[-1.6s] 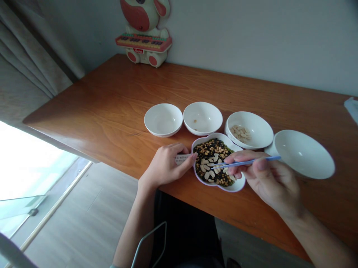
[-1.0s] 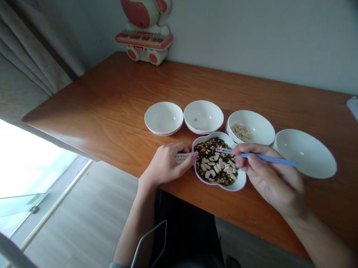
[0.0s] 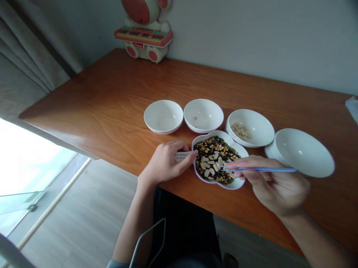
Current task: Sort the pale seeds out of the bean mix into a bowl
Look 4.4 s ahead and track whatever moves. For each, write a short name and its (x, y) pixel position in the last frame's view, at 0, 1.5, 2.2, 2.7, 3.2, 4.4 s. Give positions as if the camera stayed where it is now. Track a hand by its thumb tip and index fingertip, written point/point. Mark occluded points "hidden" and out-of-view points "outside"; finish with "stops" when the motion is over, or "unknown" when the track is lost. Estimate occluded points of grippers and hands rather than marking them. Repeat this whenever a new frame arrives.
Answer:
blue tweezers: (260, 170) (247, 176) (255, 172) (247, 190) (241, 178) (257, 171)
left hand: (196, 153)/(189, 159) (196, 153)/(189, 159) (196, 154)/(189, 160) (196, 153)/(188, 159) (196, 153)/(189, 160) (190, 153)/(187, 152)
right hand: (238, 171)/(234, 166) (238, 176)/(225, 173) (240, 169)/(233, 167) (236, 187)/(227, 187) (233, 177)/(225, 178) (247, 171)/(240, 170)

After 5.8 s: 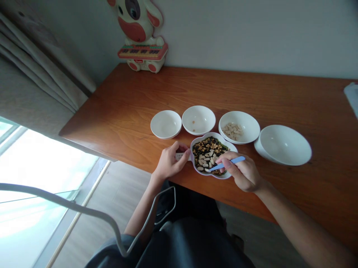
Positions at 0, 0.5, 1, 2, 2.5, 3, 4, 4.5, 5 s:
blue tweezers: (227, 164) (266, 113) (257, 112) (202, 150) (203, 157) (207, 157) (206, 160) (231, 144) (259, 126)
pale seed: (208, 170) (238, 129) hidden hidden hidden hidden hidden hidden hidden
right hand: (223, 163)/(216, 165) (261, 108)/(251, 115) (248, 108)/(260, 124) (205, 151)/(200, 158) (208, 157)/(206, 160) (208, 159)/(206, 162) (211, 160)/(209, 162) unknown

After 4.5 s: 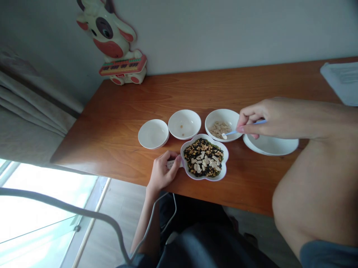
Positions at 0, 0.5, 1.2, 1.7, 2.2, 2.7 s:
blue tweezers: (219, 143) (242, 121) (210, 149) (209, 149) (209, 145) (210, 146)

